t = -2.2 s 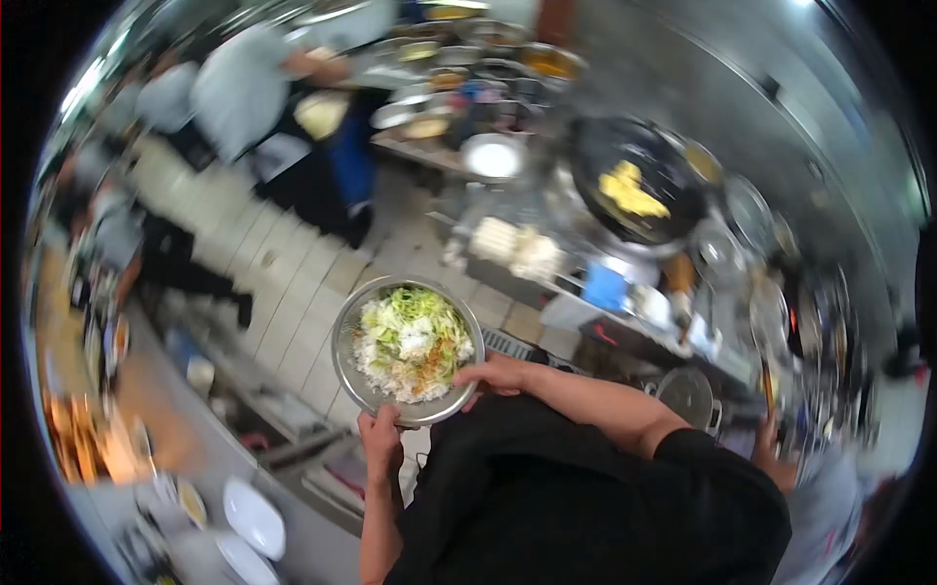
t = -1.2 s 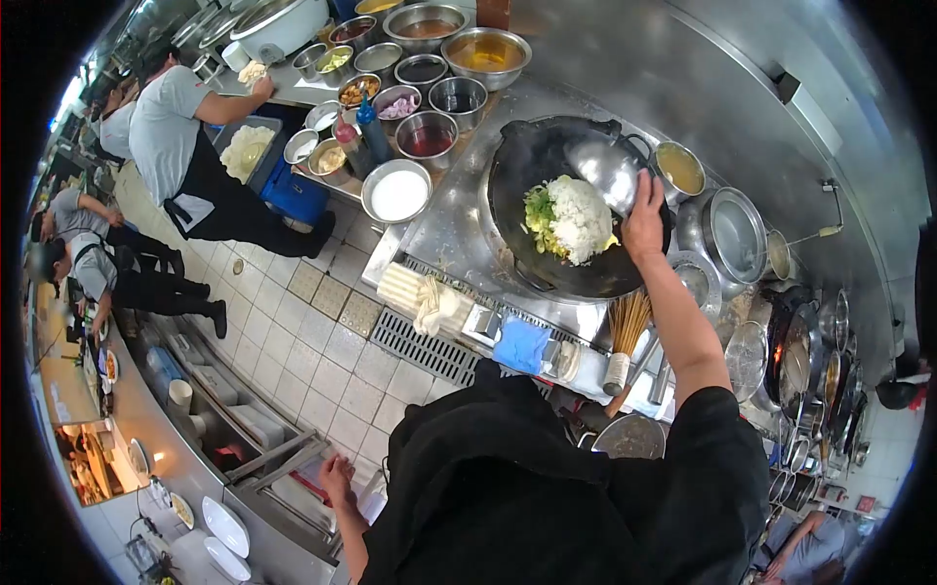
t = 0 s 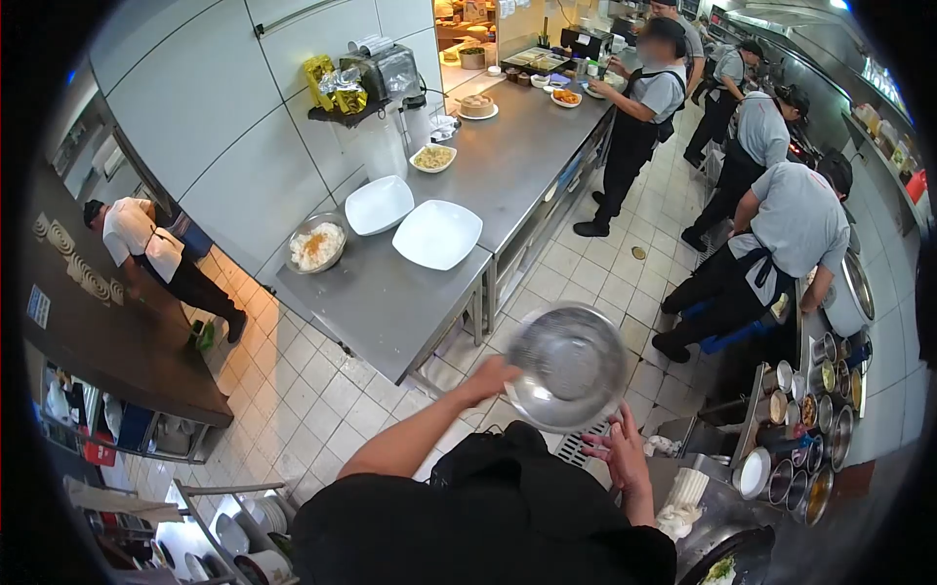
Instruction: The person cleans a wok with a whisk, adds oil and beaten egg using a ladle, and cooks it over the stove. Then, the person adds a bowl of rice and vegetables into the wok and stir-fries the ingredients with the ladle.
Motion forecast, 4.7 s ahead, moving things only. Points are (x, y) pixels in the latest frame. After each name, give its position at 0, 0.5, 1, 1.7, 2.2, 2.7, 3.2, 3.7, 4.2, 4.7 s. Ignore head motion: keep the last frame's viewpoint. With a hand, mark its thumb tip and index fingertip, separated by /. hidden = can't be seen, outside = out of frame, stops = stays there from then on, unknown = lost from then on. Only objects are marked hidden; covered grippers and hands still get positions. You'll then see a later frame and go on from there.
steel mixing bowl: (565, 367) (364, 283) hidden hidden hidden hidden hidden hidden hidden hidden
black wok: (728, 565) (728, 565) (728, 565) (728, 565) (728, 565) outside stops
blue cloth: (644, 583) (644, 583) (644, 583) (663, 577) (697, 577) (689, 582) (684, 578) stops
left hand: (519, 376)/(517, 377) (366, 321)/(379, 328) (629, 467)/(631, 466) (672, 573)/(672, 571) (713, 568)/(691, 580) (707, 581)/outside (691, 584)/(686, 584) (685, 584)/outside stops
right hand: (621, 423)/(619, 411) (627, 481)/(622, 479) outside outside outside outside unknown

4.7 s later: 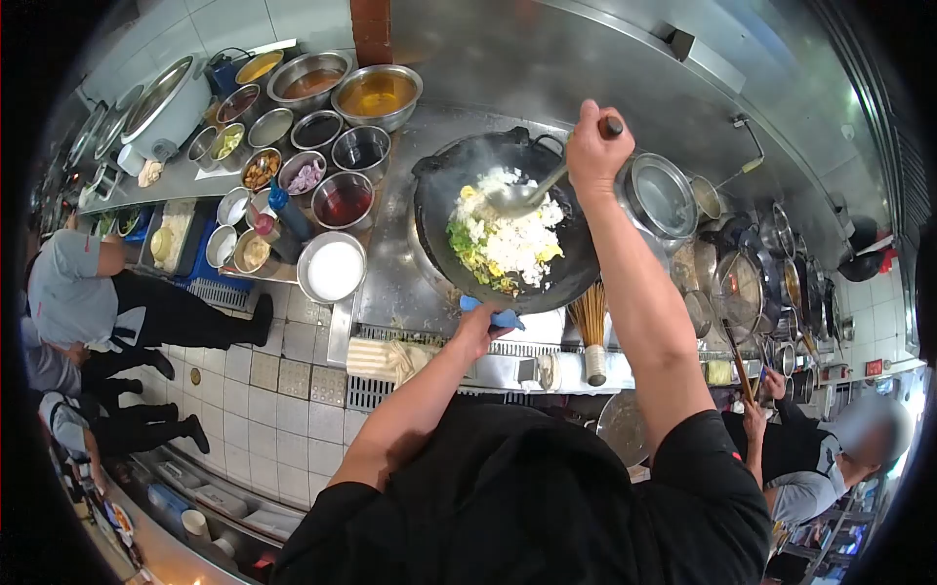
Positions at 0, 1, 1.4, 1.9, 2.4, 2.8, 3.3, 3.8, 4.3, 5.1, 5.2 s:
black wok: (508, 227) (510, 227) (510, 226) (509, 225) (510, 226) (514, 221) (506, 252) (503, 275) (501, 282) (509, 237) (500, 272)
blue cloth: (492, 312) (493, 314) (494, 314) (494, 313) (495, 312) (495, 311) (496, 361) (489, 381) (489, 389) (498, 342) (488, 386)
long steel ladle: (549, 180) (578, 221) (580, 186) (546, 161) (548, 235) (533, 267) (584, 352) (582, 358) (583, 350) (551, 299) (562, 328)
left hand: (498, 305)/(506, 307) (499, 306)/(504, 308) (497, 307)/(502, 305) (498, 306)/(502, 302) (499, 307)/(505, 307) (502, 303)/(506, 303) (502, 347)/(506, 340) (491, 373)/(494, 364) (495, 377)/(499, 367) (497, 339)/(499, 333) (491, 370)/(493, 359)
right hand: (593, 106)/(594, 133) (646, 158)/(642, 189) (632, 106)/(630, 136) (597, 77)/(597, 103) (594, 235)/(599, 233) (585, 312)/(560, 305) (638, 424)/(631, 383) (631, 441)/(629, 406) (631, 436)/(628, 403) (583, 393)/(582, 361) (597, 422)/(597, 390)

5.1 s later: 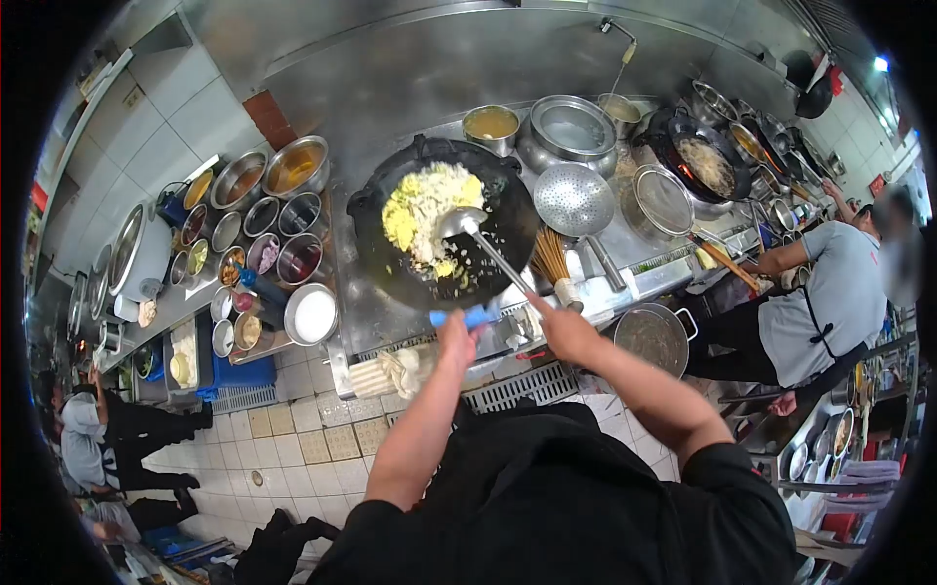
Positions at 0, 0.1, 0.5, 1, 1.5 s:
black wok: (445, 228) (450, 259) (445, 230) (441, 221) (443, 223)
blue cloth: (466, 316) (474, 358) (462, 318) (453, 305) (454, 301)
long steel ladle: (498, 259) (514, 277) (491, 259) stops
left hand: (464, 314)/(466, 309) (470, 343)/(471, 334) (463, 316)/(465, 311) (456, 303)/(459, 301) (456, 299)/(459, 296)
right hand: (555, 324)/(540, 296) (577, 343)/(562, 314) (549, 319)/(535, 292) (554, 321)/(539, 293) (552, 310)/(537, 283)

